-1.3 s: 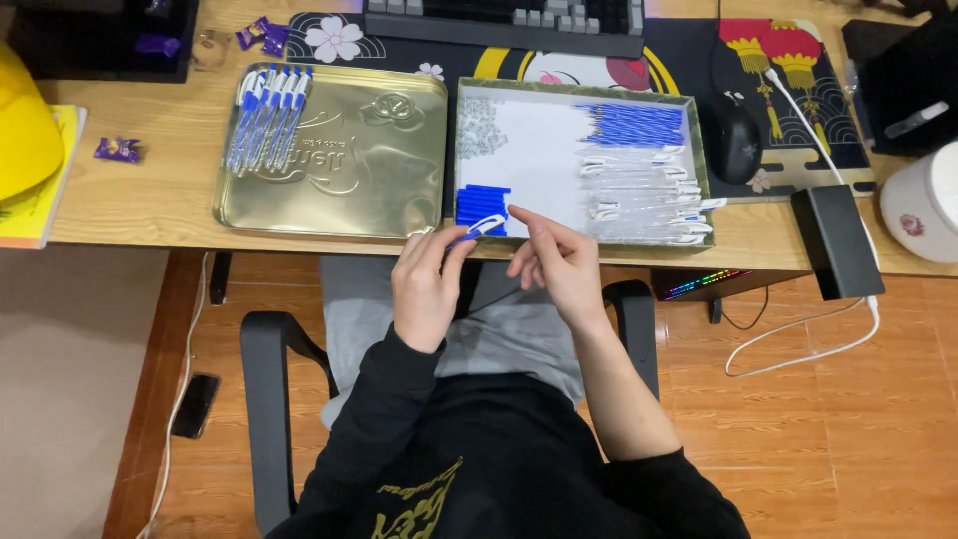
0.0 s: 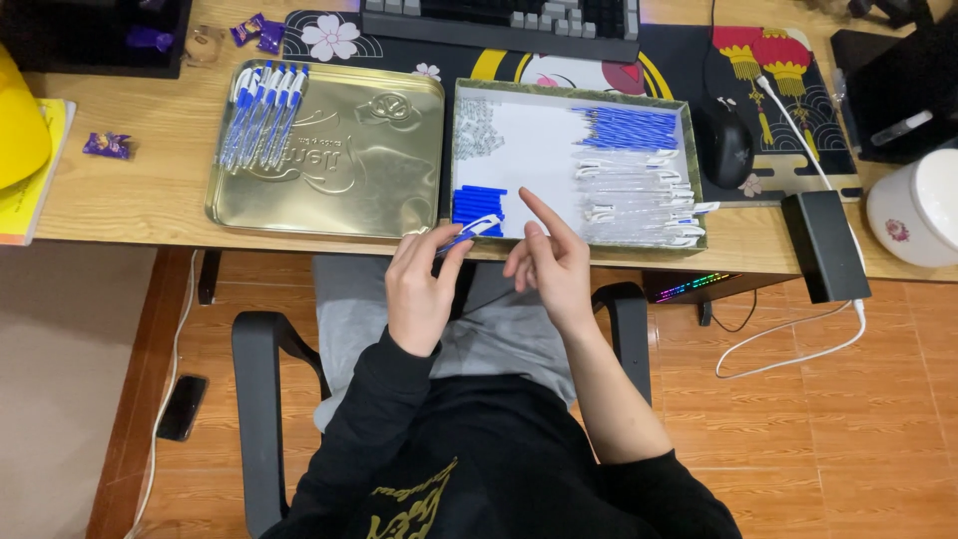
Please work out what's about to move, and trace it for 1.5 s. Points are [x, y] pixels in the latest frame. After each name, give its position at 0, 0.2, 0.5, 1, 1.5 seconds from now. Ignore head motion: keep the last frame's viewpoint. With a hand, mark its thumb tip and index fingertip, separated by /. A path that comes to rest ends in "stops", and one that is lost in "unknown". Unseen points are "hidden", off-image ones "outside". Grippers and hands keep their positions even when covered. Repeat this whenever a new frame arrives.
right hand: [534, 225]/[520, 190] [538, 226]/[525, 190] [524, 235]/[511, 201] [520, 239]/[501, 214] [543, 233]/[524, 206]

